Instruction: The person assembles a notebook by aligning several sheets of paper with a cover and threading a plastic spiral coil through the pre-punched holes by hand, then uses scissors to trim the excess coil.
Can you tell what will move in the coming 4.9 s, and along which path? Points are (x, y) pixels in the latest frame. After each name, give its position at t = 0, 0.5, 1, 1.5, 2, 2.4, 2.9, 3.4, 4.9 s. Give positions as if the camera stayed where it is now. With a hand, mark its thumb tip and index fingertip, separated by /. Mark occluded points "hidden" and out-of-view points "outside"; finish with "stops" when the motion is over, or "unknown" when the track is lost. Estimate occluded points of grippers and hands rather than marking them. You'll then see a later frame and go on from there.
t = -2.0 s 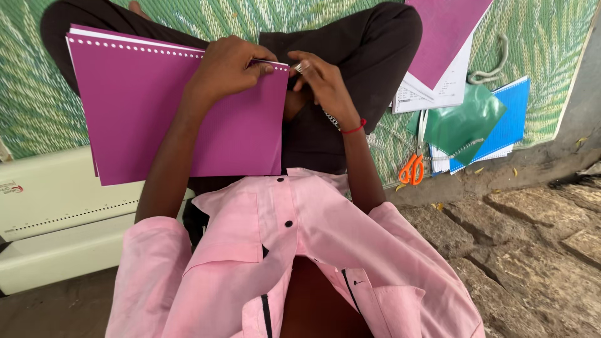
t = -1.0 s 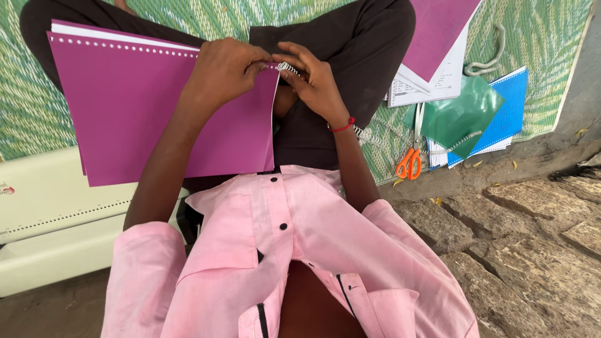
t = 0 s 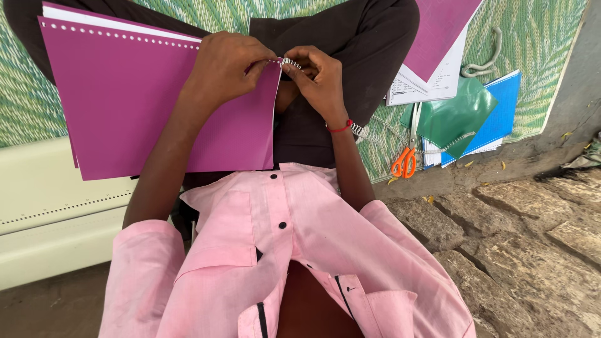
white plastic spiral coil: (355, 128) (357, 126) (358, 126) (358, 125) (345, 79) (350, 108) (349, 112) (344, 112) (342, 111)
left hand: (266, 62)/(273, 56) (270, 65)/(271, 60) (273, 65)/(276, 61) (267, 62)/(276, 56) (259, 58)/(269, 53) (270, 66)/(274, 53) (272, 62)/(293, 38) (274, 61)/(288, 40) (268, 60)/(288, 26)
right hand: (287, 65)/(288, 54) (290, 57)/(289, 51) (289, 60)/(289, 47) (282, 68)/(285, 55) (324, 75)/(330, 61) (286, 65)/(286, 51) (290, 62)/(290, 49) (288, 62)/(289, 47) (286, 65)/(284, 60)

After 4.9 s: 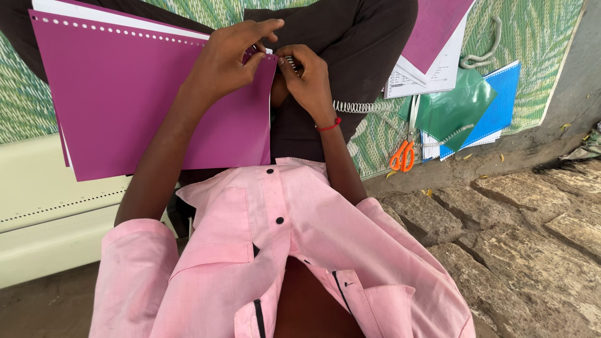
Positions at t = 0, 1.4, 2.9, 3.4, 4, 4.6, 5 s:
purple-covered stack of punched paper: (153, 99) (159, 90) (158, 92) (162, 96) (167, 95) (163, 94) (159, 93)
white plastic spiral coil: (339, 106) (335, 99) (334, 98) stops
left hand: (262, 55)/(282, 19) (257, 52)/(256, 51) (258, 59)/(258, 49) (260, 59)/(258, 54) (262, 60)/(265, 49) (264, 54)/(271, 43) (259, 45)/(268, 31)

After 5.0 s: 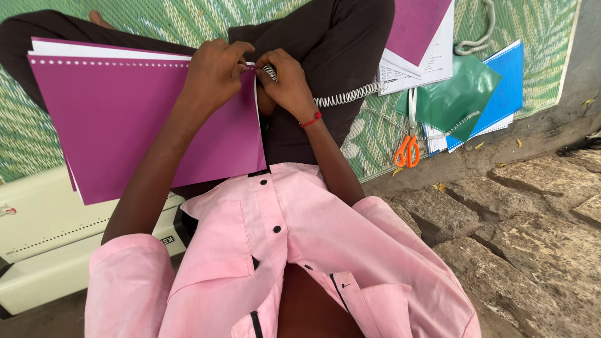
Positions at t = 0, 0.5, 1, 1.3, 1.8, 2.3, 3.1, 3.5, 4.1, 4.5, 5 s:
white plastic spiral coil: (324, 101) (321, 101) (320, 102) (320, 101) (321, 101) (335, 105) (331, 104) (329, 104) (339, 105) (331, 105) (330, 105)
left hand: (242, 65)/(249, 50) (245, 65)/(251, 55) (245, 62)/(251, 54) (245, 62)/(250, 52) (245, 69)/(243, 60) (252, 73)/(250, 63) (255, 77)/(251, 66) (254, 77)/(250, 69) (256, 85)/(252, 72) (257, 87)/(253, 78) (261, 92)/(256, 77)
right hand: (259, 72)/(260, 66) (260, 71)/(259, 62) (260, 70)/(257, 58) (259, 69)/(258, 58) (258, 70)/(257, 57) (268, 78)/(266, 64) (265, 71)/(264, 59) (265, 74)/(267, 68) (265, 77)/(265, 67) (265, 81)/(266, 74) (270, 83)/(271, 84)

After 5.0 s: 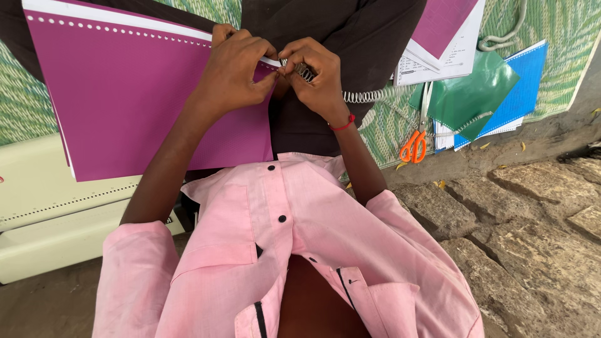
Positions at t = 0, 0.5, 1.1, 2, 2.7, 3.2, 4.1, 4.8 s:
white plastic spiral coil: (347, 97) (351, 101) (350, 105) (351, 107) (286, 63) (281, 65) (311, 105) (294, 72)
left hand: (276, 76)/(272, 59) (274, 72)/(270, 59) (269, 69)/(270, 58) (271, 72)/(270, 63) (269, 75)/(270, 41) (261, 65)/(271, 45) (274, 77)/(273, 62) (274, 83)/(271, 67)
right hand: (286, 67)/(288, 68) (279, 68)/(282, 54) (273, 68)/(280, 57) (277, 65)/(278, 64) (279, 69)/(279, 58) (280, 65)/(277, 59) (278, 73)/(282, 56) (283, 77)/(284, 60)

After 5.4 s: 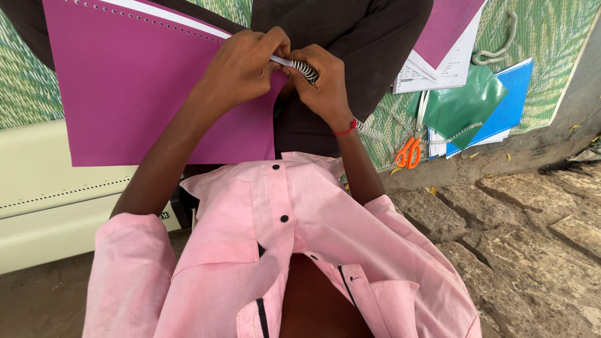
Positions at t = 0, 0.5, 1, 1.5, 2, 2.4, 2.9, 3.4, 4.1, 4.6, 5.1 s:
white plastic spiral coil: (310, 72) (307, 71) (357, 103) (352, 104) (350, 103) (349, 98) (350, 98) (351, 98) (352, 102) stops
left hand: (276, 63)/(281, 50) (278, 67)/(282, 55) (273, 68)/(275, 65) (278, 71)/(279, 68) (275, 87)/(282, 77) (274, 80)/(283, 73) (275, 79)/(283, 71) (271, 77)/(286, 66) (280, 102)/(283, 95) (278, 103)/(282, 97) (278, 75)/(281, 67)
right hand: (287, 69)/(290, 60) (287, 64)/(291, 57) (286, 67)/(292, 57) (286, 79)/(293, 58) (281, 93)/(293, 86) (279, 83)/(296, 79) (281, 81)/(298, 78) (283, 80)/(298, 75) (287, 100)/(299, 102) (274, 112)/(296, 101) (292, 73)/(299, 61)

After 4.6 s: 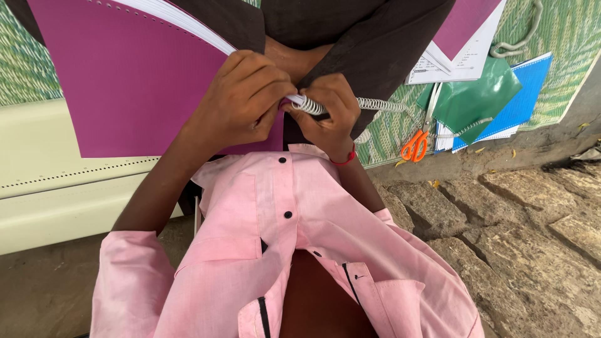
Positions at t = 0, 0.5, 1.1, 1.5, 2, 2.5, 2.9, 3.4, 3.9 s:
white plastic spiral coil: (362, 103) (365, 103) (357, 96) (364, 95) (357, 91) (357, 91) (359, 89) (363, 92) (362, 93)
left hand: (285, 98)/(289, 92) (286, 66)/(290, 58) (284, 52)/(288, 42) (283, 55)/(293, 45) (283, 56)/(296, 43) (284, 54)/(291, 47) (285, 52)/(291, 42) stops
right hand: (280, 106)/(304, 95) (301, 64)/(309, 51) (299, 52)/(304, 43) (302, 58)/(305, 45) (296, 54)/(308, 46) (299, 51)/(303, 44) stops

